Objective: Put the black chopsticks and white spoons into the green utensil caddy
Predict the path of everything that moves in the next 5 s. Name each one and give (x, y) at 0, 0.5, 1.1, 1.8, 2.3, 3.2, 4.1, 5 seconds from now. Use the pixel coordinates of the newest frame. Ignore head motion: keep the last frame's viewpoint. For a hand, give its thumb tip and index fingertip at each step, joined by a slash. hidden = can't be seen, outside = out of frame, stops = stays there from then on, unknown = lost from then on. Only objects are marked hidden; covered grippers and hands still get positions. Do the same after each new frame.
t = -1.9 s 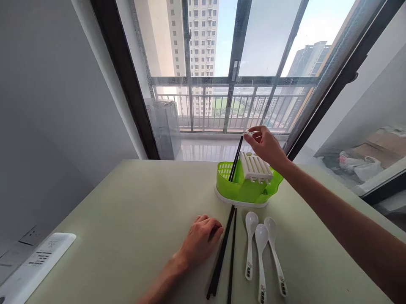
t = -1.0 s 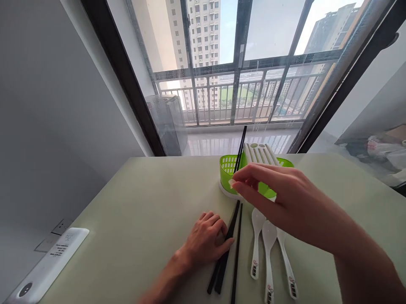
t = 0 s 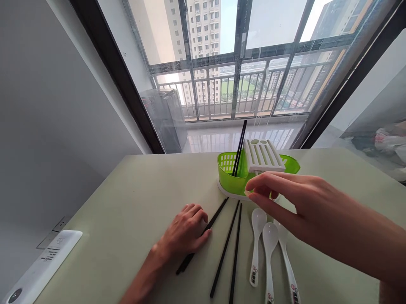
pair of black chopsticks: (203, 235) (193, 210) (198, 202) (217, 216) (218, 212) hidden (231, 151) hidden
pair of black chopsticks: (231, 250) (231, 250) (231, 250) (231, 250) (231, 250) (231, 250) (231, 250) (208, 220)
left hand: (208, 230)/(207, 225) (200, 210)/(195, 209) (195, 207)/(195, 212) (214, 228)/(220, 236) (217, 225)/(222, 234) (218, 222)/(221, 234) (227, 231)/(222, 236) (205, 225)/(206, 216)
right hand: (253, 195)/(249, 198) (254, 197)/(250, 199) (241, 207)/(239, 209) (210, 222)/(212, 235) (212, 210)/(217, 222) unknown

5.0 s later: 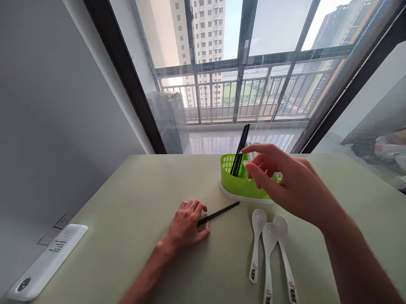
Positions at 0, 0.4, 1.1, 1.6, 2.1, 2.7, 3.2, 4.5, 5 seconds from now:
pair of black chopsticks: (209, 218) (203, 208) (207, 207) (208, 198) (220, 198) (247, 161) (230, 152) hidden hidden
white spoon: (256, 241) (256, 241) (256, 241) (256, 241) (256, 241) (256, 241) (256, 241) (256, 241) (251, 229)
left hand: (206, 223)/(208, 215) (202, 210)/(198, 209) (205, 211)/(200, 210) (204, 205)/(208, 210) (219, 214)/(221, 226) (225, 222)/(226, 217) (224, 223)/(226, 224) (254, 214)/(255, 210) (249, 200)/(252, 205)
right hand: (248, 169)/(242, 156) (256, 166)/(249, 159) (255, 168)/(248, 166) (240, 185)/(235, 178) (213, 195)/(216, 206) (269, 131)/(263, 152) (229, 129)/(233, 141) (265, 200)/(253, 194) (274, 189)/(263, 188)

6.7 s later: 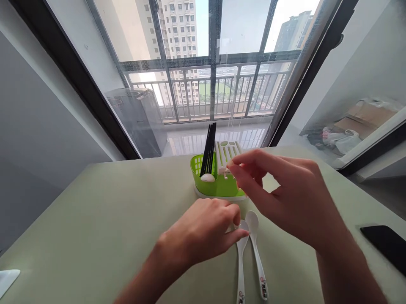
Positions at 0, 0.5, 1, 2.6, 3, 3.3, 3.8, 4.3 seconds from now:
white spoon: (241, 256) (234, 262) (162, 139) (195, 174) stops
white spoon: (256, 250) (256, 250) (256, 250) (256, 250) (256, 250) (254, 238) (250, 216) (186, 153)
left hand: (243, 235)/(233, 228) (238, 233)/(238, 237) (156, 150)/(152, 135) (194, 188)/(197, 168) (243, 249)/(242, 226) unknown
right hand: (234, 171)/(234, 178) (234, 182)/(229, 186) (247, 182)/(242, 187) (242, 187)/(240, 191) (240, 193)/(237, 199) (232, 201)/(228, 207) (240, 184)/(235, 186) (218, 180)/(210, 185)

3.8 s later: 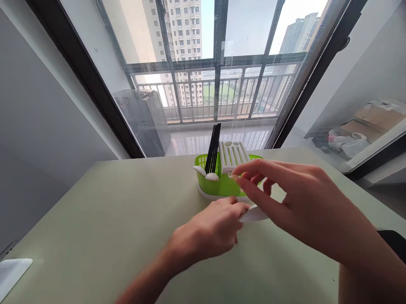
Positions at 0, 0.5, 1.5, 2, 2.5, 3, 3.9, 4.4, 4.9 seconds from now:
green utensil caddy: (227, 176) (227, 176) (227, 176) (228, 176) (232, 173) (252, 160) (263, 157) stops
white spoon: (252, 215) (194, 150) (190, 159) (241, 147) stops
left hand: (238, 223)/(245, 220) (196, 146)/(203, 145) (180, 160)/(193, 154) (178, 166)/(195, 153) (178, 160)/(190, 151) (185, 163)/(197, 156) (228, 203)/(224, 180) (220, 217)/(222, 202) (219, 217)/(221, 202)
right hand: (244, 180)/(239, 182) (223, 176)/(215, 182) (251, 157)/(246, 144) (236, 162)/(228, 158) (227, 162)/(223, 151) (259, 147)/(256, 138) (205, 190)/(198, 177) (194, 209)/(183, 193) (191, 212)/(177, 198)

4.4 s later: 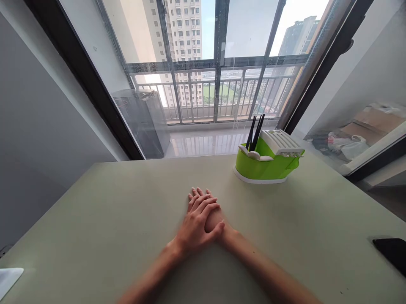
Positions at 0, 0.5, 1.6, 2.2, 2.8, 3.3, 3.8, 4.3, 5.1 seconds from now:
left hand: (222, 223)/(224, 207) (221, 223)/(223, 207) (192, 203)/(196, 194) (202, 206)/(201, 194) (212, 215)/(211, 199) (204, 208)/(210, 200) (213, 215)/(210, 197) (209, 209)/(211, 197) (207, 209)/(208, 197)
right hand: (195, 213)/(184, 196) (192, 216)/(178, 202) (191, 214)/(185, 197) (193, 212)/(183, 197) (192, 216)/(182, 198) (193, 216)/(184, 197) (193, 216)/(185, 197) (194, 215)/(184, 199) (274, 150)/(277, 142)

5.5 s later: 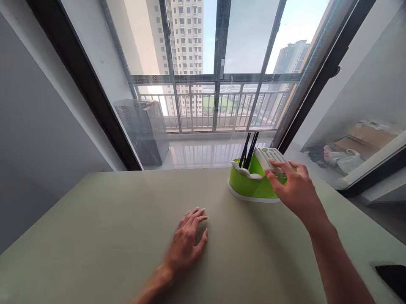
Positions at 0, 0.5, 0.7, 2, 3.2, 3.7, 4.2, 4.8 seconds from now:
green utensil caddy: (258, 179) (240, 185) (229, 190) (216, 207) (220, 207) stops
bunch of black chopsticks: (247, 151) (247, 151) (247, 151) (247, 151) (132, 163) (86, 289) outside outside
left hand: (206, 232)/(210, 221) (209, 235)/(217, 234) (210, 241)/(217, 241) unknown
right hand: (268, 171)/(270, 163) (244, 181)/(245, 169) (234, 191)/(231, 176) (225, 222)/(211, 193) (228, 229)/(208, 191) (227, 230)/(210, 193) (228, 234)/(211, 194) (227, 237)/(212, 193)

